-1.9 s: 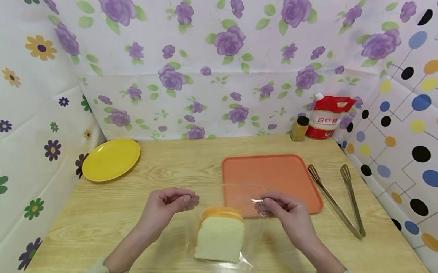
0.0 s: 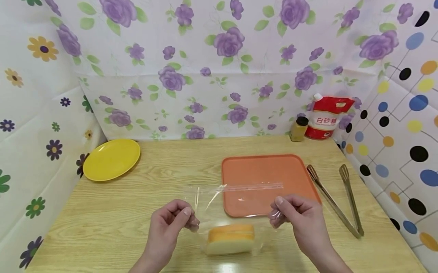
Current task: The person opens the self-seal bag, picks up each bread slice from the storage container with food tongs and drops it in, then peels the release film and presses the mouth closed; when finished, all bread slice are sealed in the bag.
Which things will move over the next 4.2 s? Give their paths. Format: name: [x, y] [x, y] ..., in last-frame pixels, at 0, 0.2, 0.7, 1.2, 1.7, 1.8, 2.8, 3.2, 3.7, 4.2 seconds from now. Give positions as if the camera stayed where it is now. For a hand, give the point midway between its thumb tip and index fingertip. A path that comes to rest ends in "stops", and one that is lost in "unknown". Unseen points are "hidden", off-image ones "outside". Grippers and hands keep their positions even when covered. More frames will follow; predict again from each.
clear self-seal bag with bread slices: [231, 230] [231, 231] [231, 230] [233, 229] [226, 234] [226, 234] [228, 239] [231, 233] [229, 231] [229, 228]
thin translucent release film strip: [241, 187] [238, 187] [240, 184] [252, 191] [245, 191] [247, 193] [227, 193] [218, 193] [239, 181] [274, 169]
left hand: [190, 209] [188, 208] [191, 203] [193, 203] [194, 205] [195, 207] [200, 209] [194, 206] [187, 200] [187, 196]
right hand: [270, 201] [269, 201] [273, 185] [194, 197] [189, 200] [189, 203] [201, 198] [227, 174] [263, 156] [306, 148]

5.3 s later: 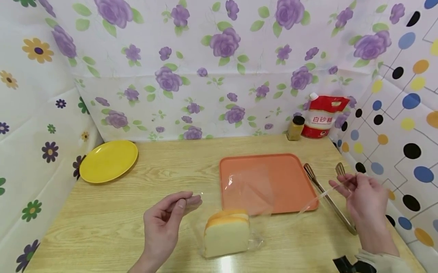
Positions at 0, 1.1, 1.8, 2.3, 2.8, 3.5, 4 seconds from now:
thin translucent release film strip: [315, 201] [307, 226] [301, 232] stops
left hand: [187, 196] [191, 198] [191, 199] [188, 199] [189, 189] stops
right hand: [346, 171] [332, 204] [303, 196] [257, 180] [267, 181] stops

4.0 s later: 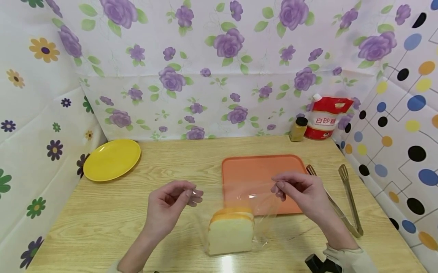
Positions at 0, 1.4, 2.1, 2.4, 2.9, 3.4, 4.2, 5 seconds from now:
left hand: [193, 189] [189, 196] [189, 198] [193, 202] [193, 201] [194, 196] [197, 206] [194, 209]
right hand: [273, 182] [277, 190] [279, 191] [279, 191] [279, 195] [277, 193] [203, 210] [263, 204]

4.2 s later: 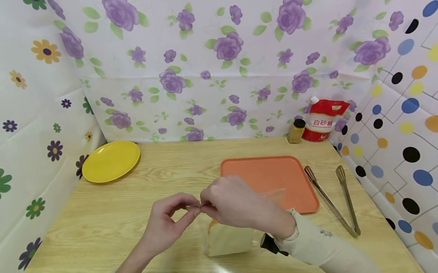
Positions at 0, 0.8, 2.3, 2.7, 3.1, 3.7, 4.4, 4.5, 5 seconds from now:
clear self-seal bag with bread slices: [231, 230] [230, 228] [233, 230] [233, 231] [233, 230] [229, 234] [201, 220] [197, 216] [180, 204]
left hand: [198, 205] [195, 209] [199, 207] [198, 206] [205, 208] [198, 212] [164, 198] [158, 195] [147, 169]
right hand: [203, 209] [262, 203] [269, 204] [273, 202] [265, 204] [263, 207] [236, 191] [230, 188] [204, 164]

